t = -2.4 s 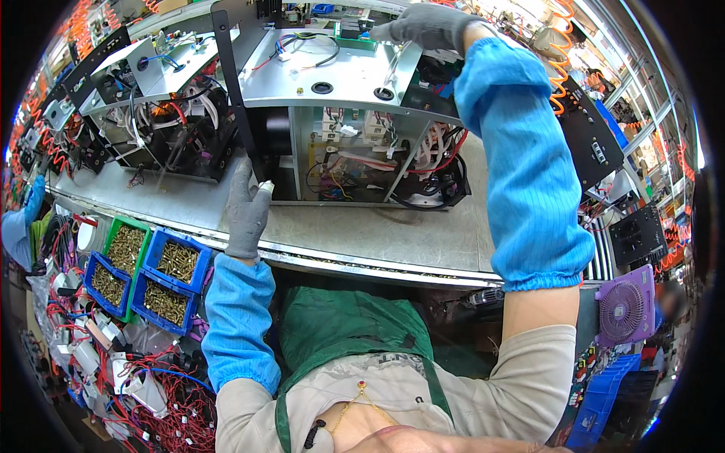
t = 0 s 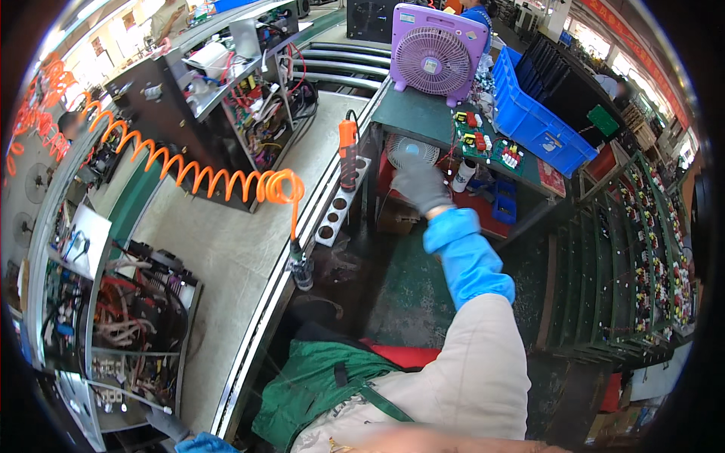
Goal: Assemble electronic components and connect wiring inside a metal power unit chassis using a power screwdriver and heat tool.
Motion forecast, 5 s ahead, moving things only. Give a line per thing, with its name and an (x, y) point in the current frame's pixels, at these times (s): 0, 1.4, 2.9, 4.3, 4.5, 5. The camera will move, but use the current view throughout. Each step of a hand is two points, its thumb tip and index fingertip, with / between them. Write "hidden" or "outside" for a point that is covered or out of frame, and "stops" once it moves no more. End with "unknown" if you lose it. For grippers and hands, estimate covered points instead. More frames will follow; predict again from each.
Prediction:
green circuit board with red and yellow components: (472, 134) (457, 126) (152, 444) (107, 415) (110, 409) (113, 404)
left hand: (156, 393)/(141, 387) (183, 368)/(183, 362) (187, 425)/(168, 414) (142, 400)/(121, 386) (143, 396)/(124, 383) (145, 384)/(127, 380)
right hand: (404, 174)/(402, 162) (448, 144)/(442, 127) (147, 349)/(136, 339) (119, 354)/(122, 347) (123, 353)/(123, 343) (130, 366)/(117, 346)

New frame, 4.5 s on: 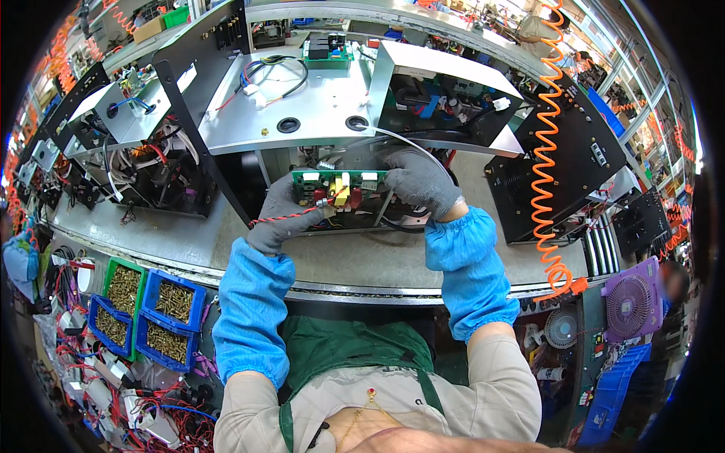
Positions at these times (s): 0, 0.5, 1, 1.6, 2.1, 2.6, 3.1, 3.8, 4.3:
green circuit board with red and yellow components: (339, 188) (344, 189) (342, 179) (338, 188) (332, 175) (328, 174) (329, 175) (335, 162) (331, 162)
left hand: (331, 212)/(326, 179) (335, 205)/(324, 178) (312, 184)/(313, 167) (307, 175)/(316, 165) (321, 190)/(316, 165) (332, 199)/(313, 170) (330, 197)/(310, 172) (322, 184)/(305, 164) (325, 179)/(304, 159)
right hand: (387, 180)/(384, 171) (367, 189)/(374, 163) (371, 160)/(367, 149) (366, 163)/(364, 155) (362, 159)/(367, 145) (373, 179)/(367, 169) (363, 189)/(361, 179) (371, 201)/(380, 184) (379, 209)/(368, 197)

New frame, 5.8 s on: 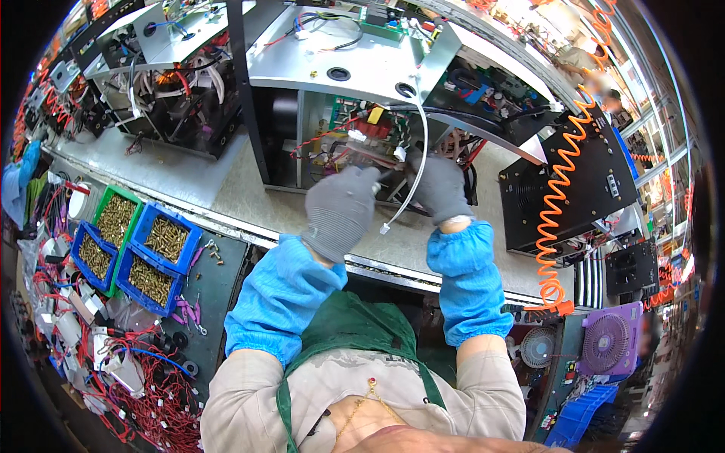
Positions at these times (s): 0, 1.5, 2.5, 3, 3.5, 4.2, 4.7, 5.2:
thin red wire with white connectors: hidden hidden hidden (490, 210) (474, 244) (413, 173) (427, 162) (423, 165)
left hand: (367, 188)/(370, 179) (85, 331)/(82, 321) (373, 292)/(395, 272) (377, 198)/(378, 163) (374, 175)/(377, 158) (380, 178)/(382, 167) (366, 175)/(379, 159) (394, 162)/(391, 151)
right hand: (408, 173)/(410, 168) (407, 162)/(406, 149) (373, 242)/(371, 234) (495, 239)/(492, 235) (494, 259)/(487, 259) (400, 181)/(410, 167) (413, 166)/(429, 158) (401, 193)/(412, 185)

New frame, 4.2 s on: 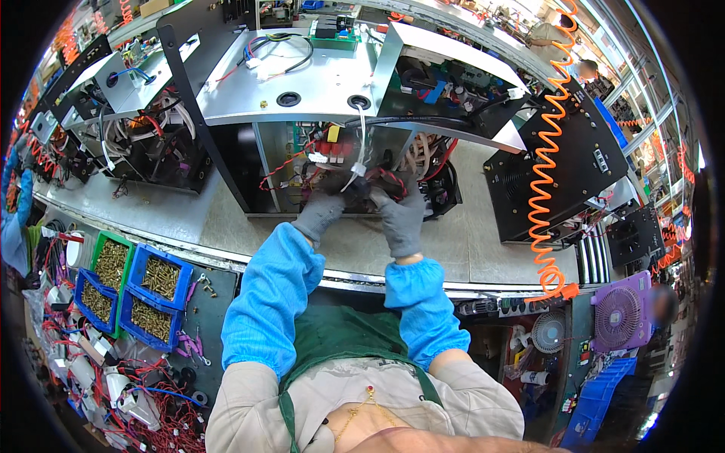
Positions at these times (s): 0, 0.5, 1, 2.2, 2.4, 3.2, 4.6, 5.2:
thin red wire with white connectors: (387, 181) (400, 167) (400, 170) hidden hidden hidden hidden hidden
silver pneumatic screwdriver: (481, 307) (481, 307) (481, 307) (408, 339) (324, 388) (285, 359) (337, 333) (323, 328)
left hand: (357, 190)/(358, 178) (338, 191)/(351, 172) (366, 173)/(363, 162) (401, 305)/(403, 270) (373, 323)/(375, 297) (130, 253)/(121, 248) (314, 200)/(323, 201) (321, 198)/(330, 198)
right hand: (374, 191)/(384, 175) (386, 175)/(401, 163) (380, 201)/(392, 192) (460, 320)/(468, 300) (421, 343)/(404, 317) (395, 330)/(375, 298) (383, 330)/(387, 268) (381, 328)/(380, 271)

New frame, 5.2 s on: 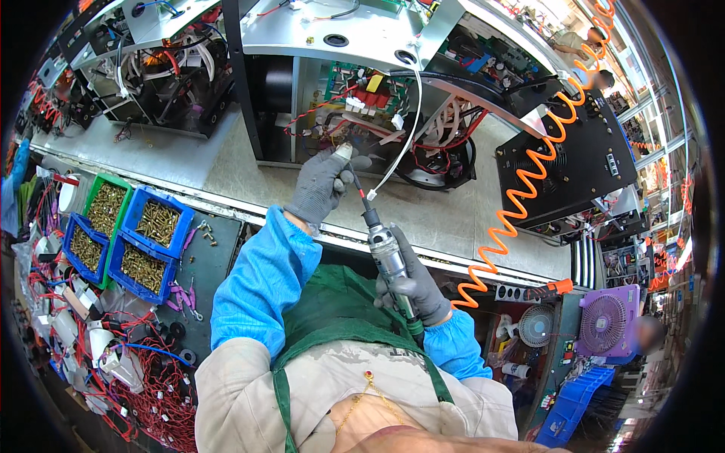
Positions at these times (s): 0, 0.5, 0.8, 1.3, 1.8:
silver pneumatic screwdriver: (387, 256) (407, 243) (413, 214) (395, 211) (395, 206)
left hand: (344, 150)/(352, 151) (355, 133)/(361, 142) (356, 125)/(359, 117) stops
right hand: (394, 289)/(393, 233) (419, 270)/(414, 213) (420, 229)/(423, 180) (392, 217)/(411, 173) (424, 203)/(387, 189)

